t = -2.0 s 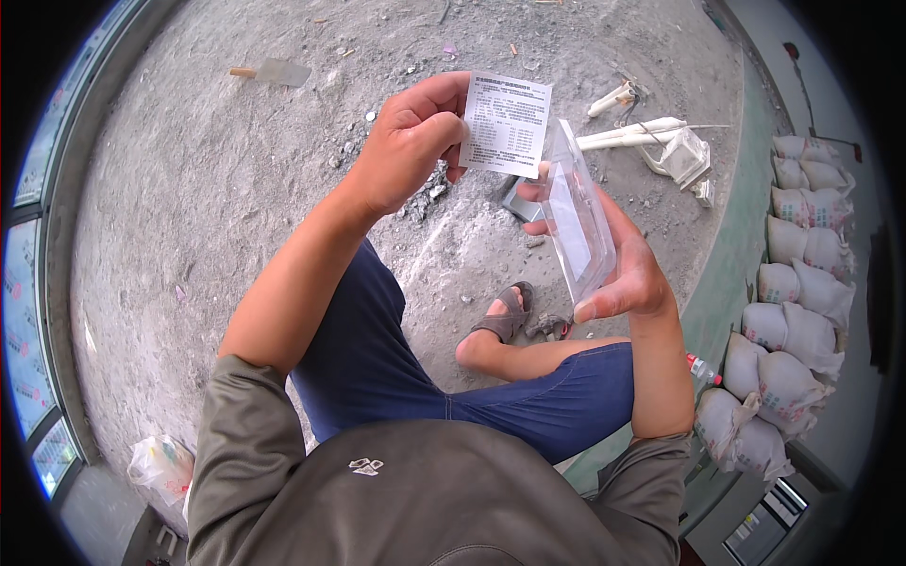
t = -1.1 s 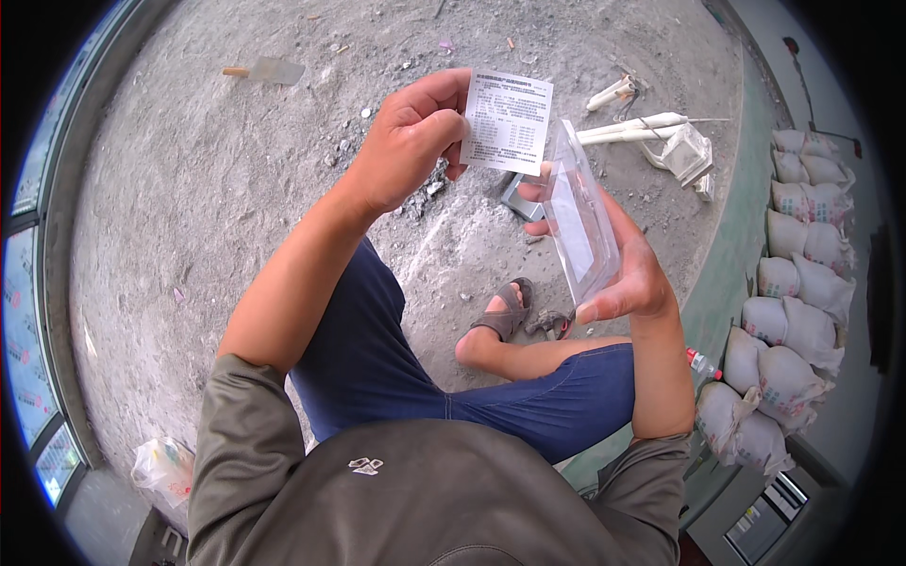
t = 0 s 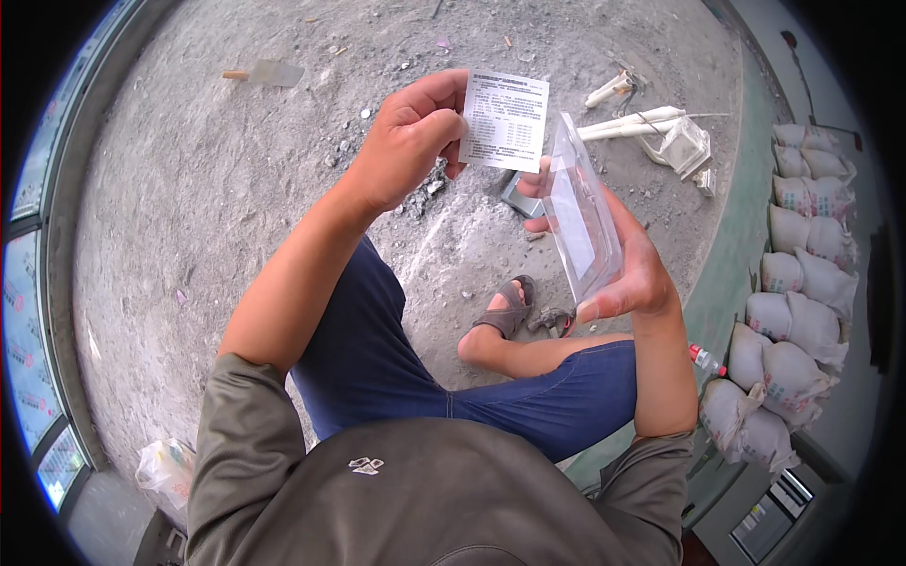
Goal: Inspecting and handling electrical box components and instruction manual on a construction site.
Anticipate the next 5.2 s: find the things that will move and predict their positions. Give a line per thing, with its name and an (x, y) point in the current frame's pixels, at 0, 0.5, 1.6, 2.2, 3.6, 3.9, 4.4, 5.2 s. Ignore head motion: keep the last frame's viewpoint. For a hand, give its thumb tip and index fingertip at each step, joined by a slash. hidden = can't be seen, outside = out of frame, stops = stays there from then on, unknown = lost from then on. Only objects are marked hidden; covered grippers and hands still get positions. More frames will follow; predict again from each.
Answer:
white printed instruction sheet: (504, 120) (503, 119) (506, 120) (507, 120) (426, 98) (383, 92) (402, 111) (402, 111)
clear plastic cover with label: (580, 212) (577, 212) (581, 216) (583, 218) (605, 136) (604, 123) (572, 176) (524, 193)
left hand: (460, 122)/(493, 90) (456, 121)/(490, 90) (463, 119)/(494, 87) (466, 120)/(497, 89) (416, 106)/(430, 93) (377, 98)/(388, 87) (301, 104)/(300, 103) (244, 136)/(241, 126)
right hand: (587, 318)/(548, 161) (585, 317)/(546, 160) (588, 320)/(549, 167) (590, 321)/(553, 168) (588, 202)/(622, 128) (592, 190)/(625, 114) (572, 209)/(597, 153) (529, 213)/(544, 175)

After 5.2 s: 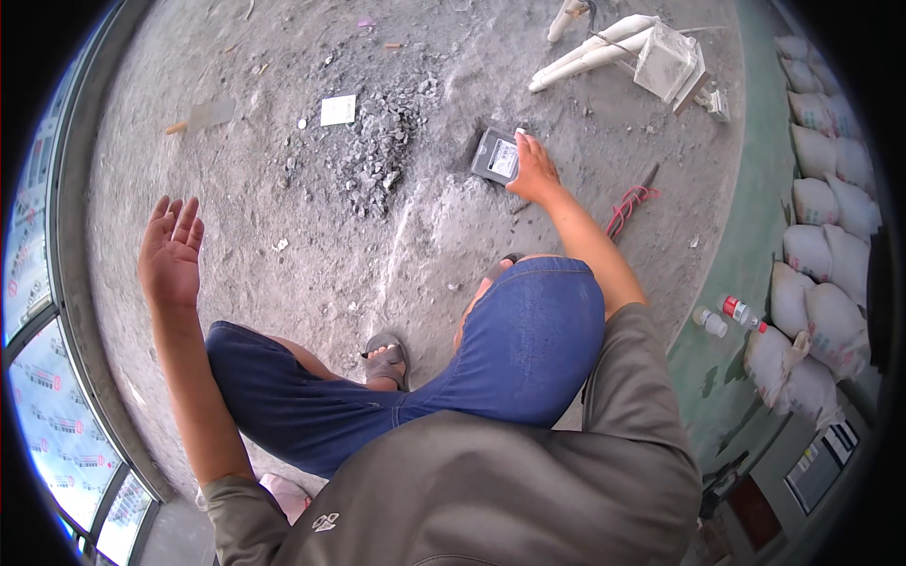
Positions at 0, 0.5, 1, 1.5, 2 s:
clear plastic cover with label: (501, 157) (498, 159) (495, 158) (529, 191) (615, 298)
gray metal electrical box: (494, 157) (494, 157) (491, 157) (530, 190) (616, 299)
left hand: (166, 215)/(168, 199) (170, 210)/(171, 191) (173, 203)/(174, 185) (189, 181)/(191, 163) (226, 148)/(230, 130)
right hand: (512, 179)/(520, 132) (503, 184)/(512, 131) (494, 182)/(501, 129) (520, 215)/(546, 164) (598, 308)/(639, 286)

